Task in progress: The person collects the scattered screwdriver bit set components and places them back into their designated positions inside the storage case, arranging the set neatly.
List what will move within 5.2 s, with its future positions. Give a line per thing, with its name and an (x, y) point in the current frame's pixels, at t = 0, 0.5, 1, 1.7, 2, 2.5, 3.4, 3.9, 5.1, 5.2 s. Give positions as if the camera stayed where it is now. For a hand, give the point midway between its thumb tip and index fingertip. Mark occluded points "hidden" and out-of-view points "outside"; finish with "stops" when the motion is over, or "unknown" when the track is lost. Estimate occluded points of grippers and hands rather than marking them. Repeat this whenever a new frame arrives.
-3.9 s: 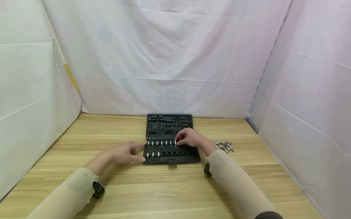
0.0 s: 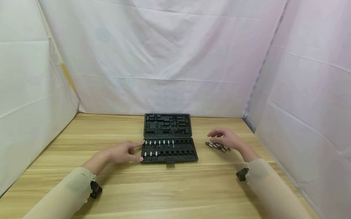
silver screwdriver bit socket: (228, 147) (228, 147) (228, 147) (228, 142) (219, 139) (206, 136) (189, 134) (181, 137) (177, 142) (177, 142)
right hand: (211, 138) (229, 146) (230, 149) (229, 143) (220, 141) (206, 137) (189, 134) (181, 137) (178, 143) (178, 143)

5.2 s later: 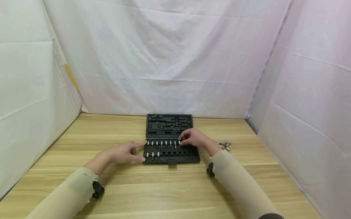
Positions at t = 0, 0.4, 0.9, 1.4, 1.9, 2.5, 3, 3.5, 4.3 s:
right hand: (180, 143) (178, 137) (177, 139) (178, 140) (178, 138) (203, 136) (226, 144) (230, 147) (231, 144)

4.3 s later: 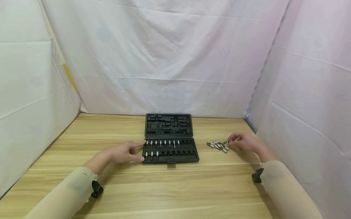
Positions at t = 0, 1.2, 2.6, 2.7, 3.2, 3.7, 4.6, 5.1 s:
silver screwdriver bit socket: (229, 142) (193, 135) (183, 139) (183, 139) (182, 140) (183, 142) stops
right hand: (230, 144) (193, 134) (183, 139) (182, 139) (182, 140) (183, 142) (181, 138) (180, 138)

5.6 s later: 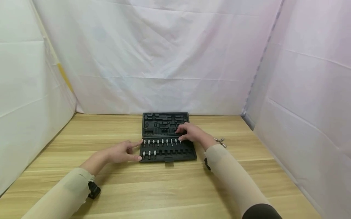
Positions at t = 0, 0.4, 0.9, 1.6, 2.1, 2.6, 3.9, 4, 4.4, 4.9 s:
silver screwdriver bit socket: (222, 140) (222, 140) (222, 140) (222, 140) hidden hidden (225, 135) (224, 134) (212, 134) (201, 130)
right hand: (178, 137) (177, 137) (177, 138) (177, 137) (187, 131) (209, 133) (227, 137) (225, 136) (213, 133) (200, 130)

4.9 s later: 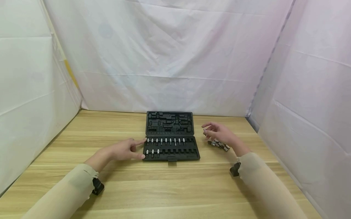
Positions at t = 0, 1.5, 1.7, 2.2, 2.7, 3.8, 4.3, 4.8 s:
silver screwdriver bit socket: (205, 131) (188, 139) stops
right hand: (204, 131) (189, 139) (188, 140) (187, 136) (186, 136) (187, 136) (197, 132) (212, 135)

